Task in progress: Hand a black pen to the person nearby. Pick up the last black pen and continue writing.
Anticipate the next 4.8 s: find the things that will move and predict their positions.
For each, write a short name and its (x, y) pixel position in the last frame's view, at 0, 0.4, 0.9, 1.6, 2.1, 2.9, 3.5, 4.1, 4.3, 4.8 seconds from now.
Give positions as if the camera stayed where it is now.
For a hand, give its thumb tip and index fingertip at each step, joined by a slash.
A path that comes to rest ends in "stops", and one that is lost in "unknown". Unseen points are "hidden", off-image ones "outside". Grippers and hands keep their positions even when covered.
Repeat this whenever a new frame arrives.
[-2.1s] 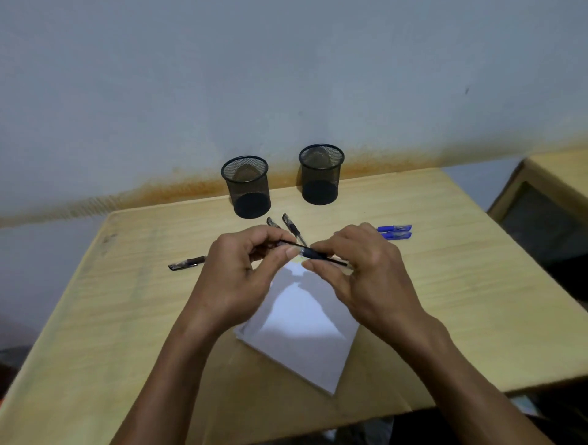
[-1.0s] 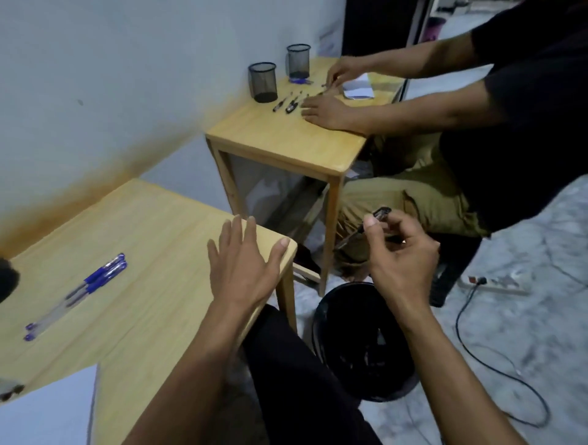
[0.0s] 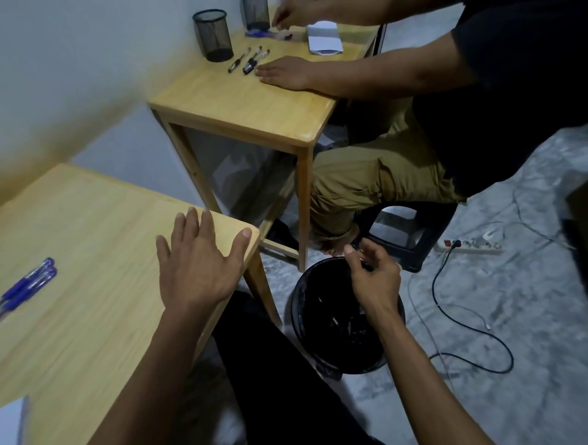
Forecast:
left hand: (243, 227)/(203, 209) (227, 233)/(210, 230) outside outside outside outside outside outside outside outside
right hand: (349, 246)/(359, 240) (315, 221)/(323, 210) (108, 257)/(102, 246) outside outside outside outside outside outside outside

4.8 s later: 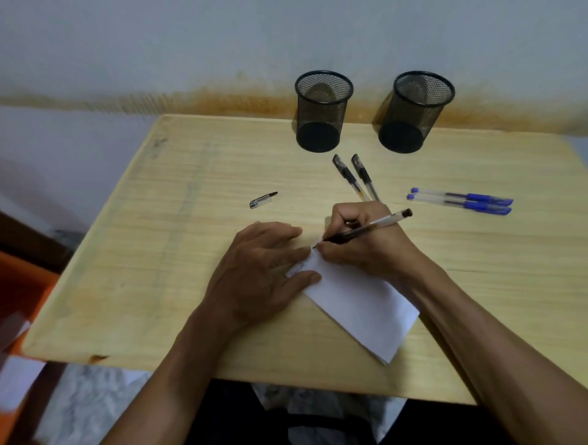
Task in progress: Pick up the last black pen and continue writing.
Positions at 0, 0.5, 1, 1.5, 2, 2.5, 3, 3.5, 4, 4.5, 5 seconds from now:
black pen: (364, 229) (371, 227) (372, 226) (375, 224) (378, 222) (374, 224) (461, 235) (495, 280) (498, 272) (532, 287) (511, 276)
black pen cap: (263, 199) (263, 199) (263, 199) (263, 199) (263, 199) (263, 199) (263, 199) (271, 201) (284, 200) (331, 234) (350, 245)
left hand: (314, 272)/(305, 251) (316, 272)/(305, 251) (315, 273)/(306, 253) (315, 273)/(306, 254) (316, 273)/(306, 252) (315, 272)/(306, 252) (297, 236)/(285, 220) (268, 207)/(267, 206) (270, 204)/(279, 207) (312, 235)/(332, 228) (338, 244)/(351, 235)
right hand: (321, 246)/(332, 244) (326, 243)/(340, 243) (329, 245)/(343, 244) (331, 241)/(342, 241) (334, 240)/(346, 240) (331, 240)/(342, 241) (379, 225)/(391, 223) (399, 260)/(405, 249) (393, 253)/(400, 237) (400, 250)/(398, 237) (393, 254)/(390, 239)

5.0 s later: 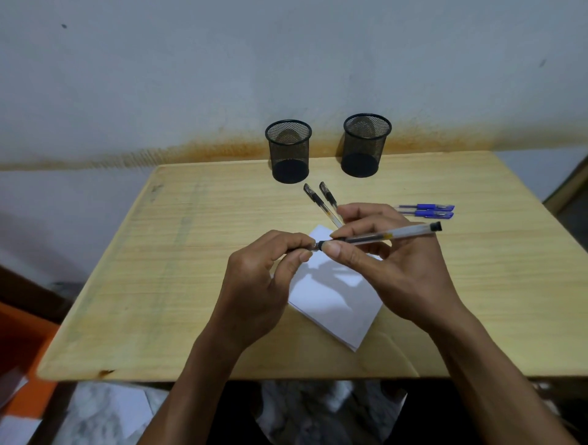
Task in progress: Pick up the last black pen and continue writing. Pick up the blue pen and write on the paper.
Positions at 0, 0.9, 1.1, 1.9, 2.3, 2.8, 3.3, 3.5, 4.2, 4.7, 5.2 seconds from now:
black pen: (377, 236) (337, 232) (364, 196) (351, 204) stops
blue pen: (421, 214) (421, 214) (421, 214) (421, 214) (398, 212) (406, 206) (357, 214) (357, 213) (390, 213) (410, 220) (403, 218)
left hand: (298, 247)/(308, 240) (323, 215)/(325, 201) (300, 222)/(280, 202) (290, 258)/(268, 239) (293, 255)/(269, 232) (290, 250)/(270, 233) (325, 242)/(323, 231) (316, 244)/(319, 236) (246, 238)/(247, 244) (254, 225)/(252, 224) (301, 262)/(289, 244)
right hand: (331, 245)/(332, 237) (342, 243)/(345, 240) (363, 204)/(367, 213) (379, 193)/(381, 203) (406, 208)/(410, 208) (418, 213)/(421, 219) (352, 211)/(348, 211) (338, 218)/(335, 217) (373, 215)/(370, 217) (390, 222)/(388, 226) (377, 220)/(384, 220)

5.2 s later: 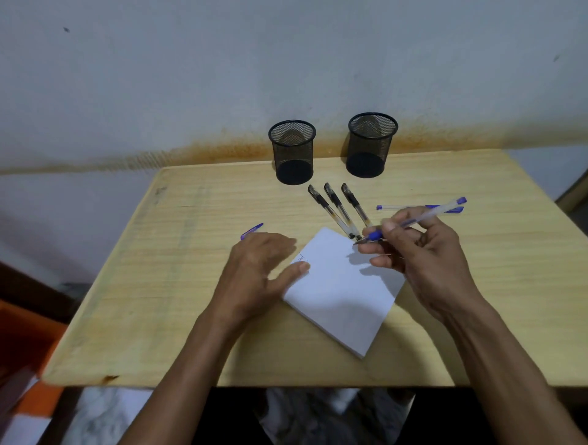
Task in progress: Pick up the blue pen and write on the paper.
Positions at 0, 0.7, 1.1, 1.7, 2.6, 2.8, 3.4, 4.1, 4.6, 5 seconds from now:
blue pen: (411, 221) (348, 239) (349, 240) (353, 238) (352, 237) (354, 236) (353, 237) (379, 227) (401, 255) (419, 257)
blue pen cap: (252, 230) (252, 230) (252, 230) (252, 230) (252, 230) (252, 230) (252, 230) (252, 230) (254, 229) (277, 218)
left hand: (305, 266)/(294, 248) (303, 280)/(298, 264) (302, 279)/(300, 260) (302, 280)/(300, 259) (302, 278)/(301, 259) (301, 278)/(300, 259) (302, 279)/(300, 259) (303, 280)/(300, 262) (249, 233)/(243, 243) (265, 222)/(272, 229)
right hand: (384, 223)/(391, 224) (314, 261)/(320, 254) (317, 254)/(326, 253) (320, 253)/(331, 252) (319, 254)/(331, 252) (320, 254)/(332, 252) (320, 251)/(334, 251) (334, 235)/(339, 230) (348, 253)/(355, 245) (368, 256)/(376, 245)

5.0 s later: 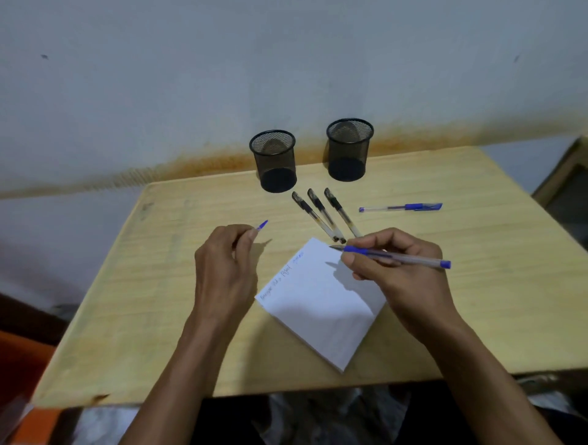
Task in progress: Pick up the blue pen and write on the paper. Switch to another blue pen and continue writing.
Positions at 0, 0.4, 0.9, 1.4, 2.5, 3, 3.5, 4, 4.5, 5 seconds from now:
blue pen: (391, 256) (385, 239) (374, 242) (373, 249) (382, 222) stops
blue pen cap: (260, 227) (307, 253) (312, 259) hidden hidden hidden hidden hidden hidden hidden
blue pen: (401, 207) (401, 207) (401, 207) (401, 207) (399, 203) (398, 201) (359, 218) (395, 183) (377, 232) (363, 229)
blue pen cap: hidden hidden hidden hidden hidden hidden hidden (253, 248) (239, 239) (238, 240)
left hand: (248, 231)/(255, 237) (291, 259)/(303, 250) (302, 261)/(312, 252) (309, 256)/(318, 257) (298, 270)/(274, 249) (299, 266)/(273, 241) (316, 260)/(305, 240) (250, 257)/(258, 261) (243, 240)/(239, 249) (294, 270)/(287, 258)
right hand: (347, 258)/(354, 247) (346, 244)/(343, 237) (336, 247)/(337, 246) (371, 253)/(379, 244) (397, 217)/(402, 222) (407, 200)/(414, 205) (344, 233)/(339, 225) (379, 180)/(369, 192) (338, 243)/(344, 241) (321, 246)/(324, 241)

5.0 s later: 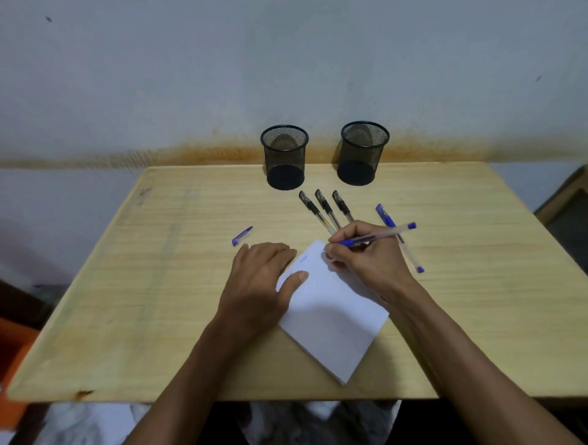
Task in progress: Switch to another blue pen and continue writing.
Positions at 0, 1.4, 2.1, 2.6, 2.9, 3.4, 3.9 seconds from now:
blue pen: (372, 237) (353, 248) (359, 246) (359, 246) (360, 246) (386, 236) (435, 266)
left hand: (299, 273)/(291, 260) (302, 289)/(297, 267) (302, 290)/(297, 266) (302, 290)/(297, 266) (302, 289)/(297, 266) (304, 289)/(297, 265) (241, 241)/(238, 247)
right hand: (329, 250)/(333, 246) (315, 261)/(325, 259) (317, 259)/(329, 258) (320, 258)/(330, 256) (320, 258)/(330, 256) (337, 240)/(347, 237) (378, 262)/(387, 256)

